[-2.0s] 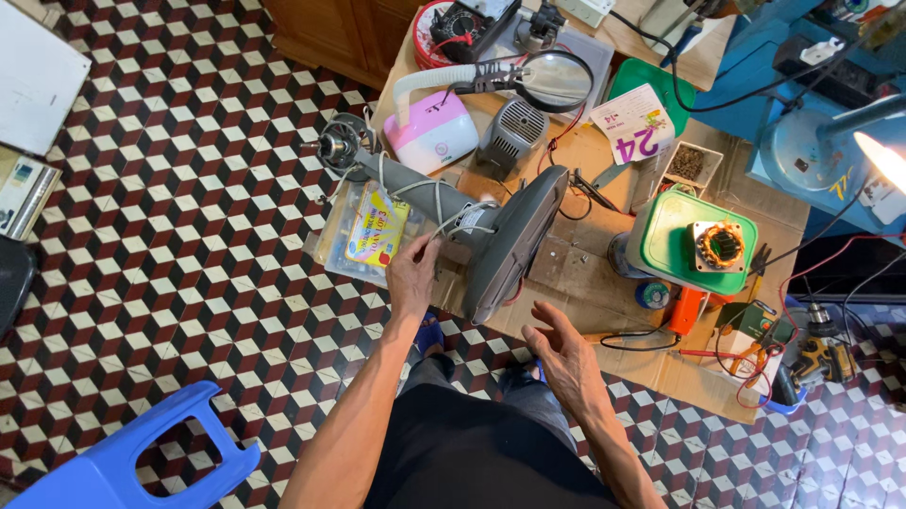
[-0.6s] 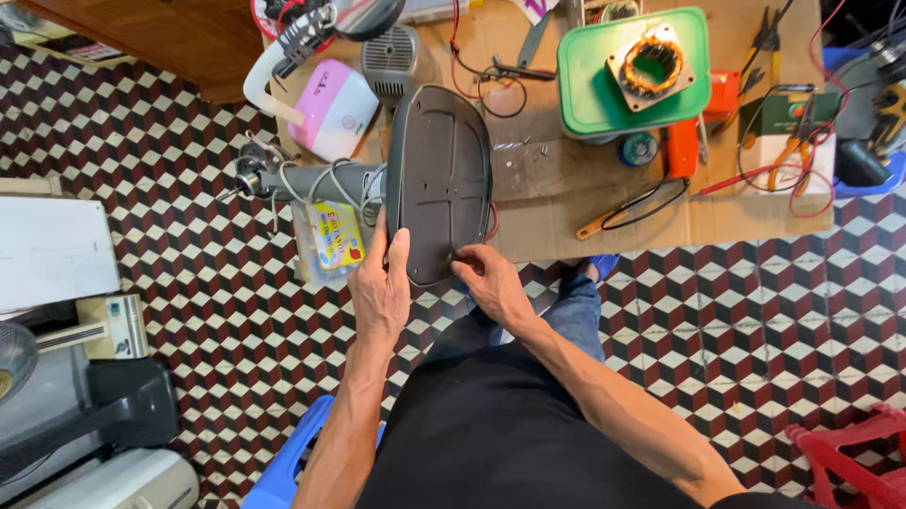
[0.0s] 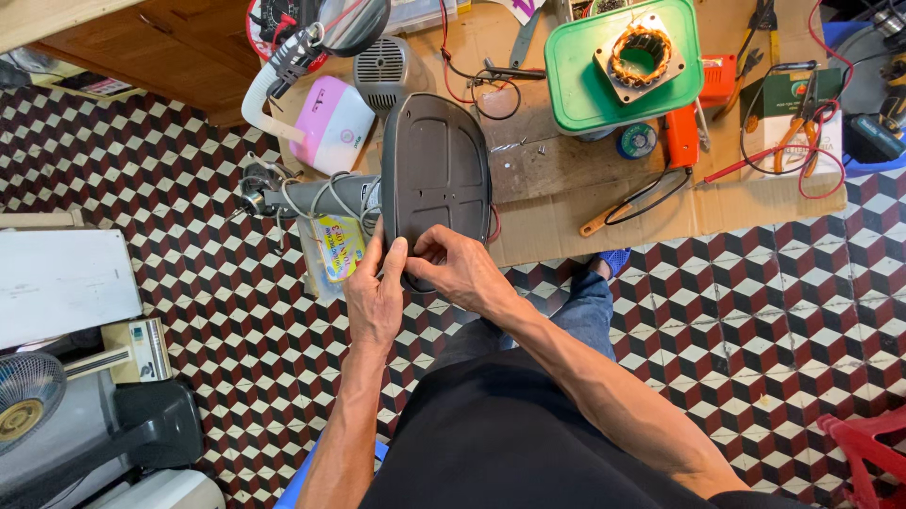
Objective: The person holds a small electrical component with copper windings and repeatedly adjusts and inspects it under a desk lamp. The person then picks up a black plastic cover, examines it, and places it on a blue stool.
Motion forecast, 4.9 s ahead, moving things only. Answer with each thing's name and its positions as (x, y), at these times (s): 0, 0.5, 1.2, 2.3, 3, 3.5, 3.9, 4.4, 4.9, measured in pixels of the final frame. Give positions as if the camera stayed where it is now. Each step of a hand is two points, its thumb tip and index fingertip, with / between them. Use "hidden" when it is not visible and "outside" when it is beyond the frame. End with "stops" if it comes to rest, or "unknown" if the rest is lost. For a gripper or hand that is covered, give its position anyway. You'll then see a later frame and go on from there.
black plastic base cover: (442, 187) (447, 189) (443, 190) (532, 195) (542, 220) (601, 292) (610, 286) (620, 273) (617, 271)
bunch of small silver screws: (518, 146) (518, 146) (518, 146) (518, 146) (518, 146) (518, 146) (518, 146) (493, 156) (472, 164)
left hand: (399, 243)/(389, 216) (403, 245)/(389, 218) (406, 245)/(383, 214) (409, 257)/(390, 213) (400, 254)/(378, 216) (429, 279)/(418, 255) (495, 175)/(492, 160) (514, 165)/(508, 164) (514, 154)/(502, 153)
right hand: (406, 262)/(421, 253) (402, 266)/(434, 243) (416, 270)/(424, 238) (563, 232)/(570, 194) (598, 259)/(605, 221) (701, 346)/(698, 319) (678, 348)/(681, 329) (686, 332)/(688, 312) (669, 333)/(662, 324)

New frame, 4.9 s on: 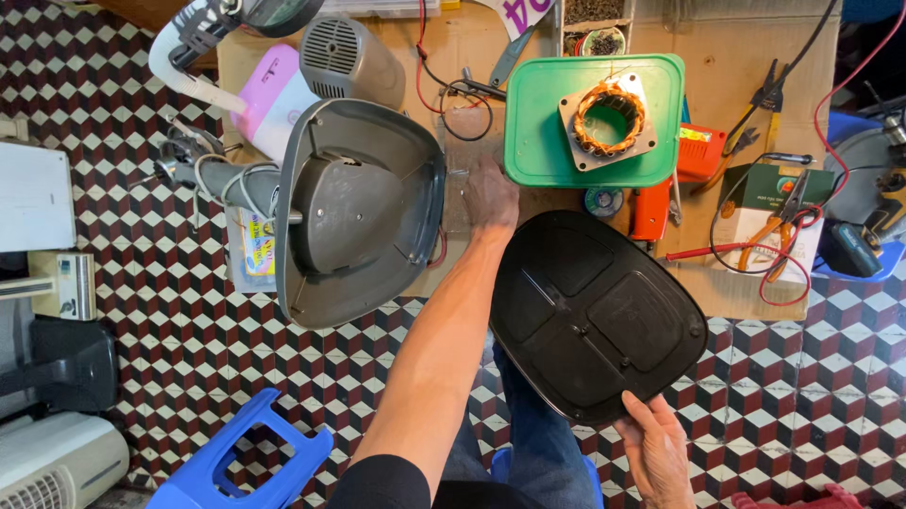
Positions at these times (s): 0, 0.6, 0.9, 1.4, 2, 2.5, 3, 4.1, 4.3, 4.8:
black plastic base cover: (595, 317) (579, 306) (549, 307) (571, 307) (588, 309) (623, 355) (675, 396) outside outside outside
bunch of small silver screws: (464, 174) hidden hidden hidden (592, 308) (626, 337) (681, 373) outside outside outside
left hand: (512, 172)/(500, 167) (512, 248)/(519, 238) (585, 340)/(593, 329) (575, 308)/(580, 300) (491, 289)/(479, 262) (516, 291)/(522, 271) (592, 306)/(595, 266) (888, 432)/(895, 415) outside outside
right hand: (631, 396)/(626, 383) (623, 386)/(616, 373) (603, 388)/(595, 370) (599, 396)/(598, 371) (608, 406)/(608, 382) (630, 455)/(635, 427) (658, 500)/(670, 482) outside outside outside

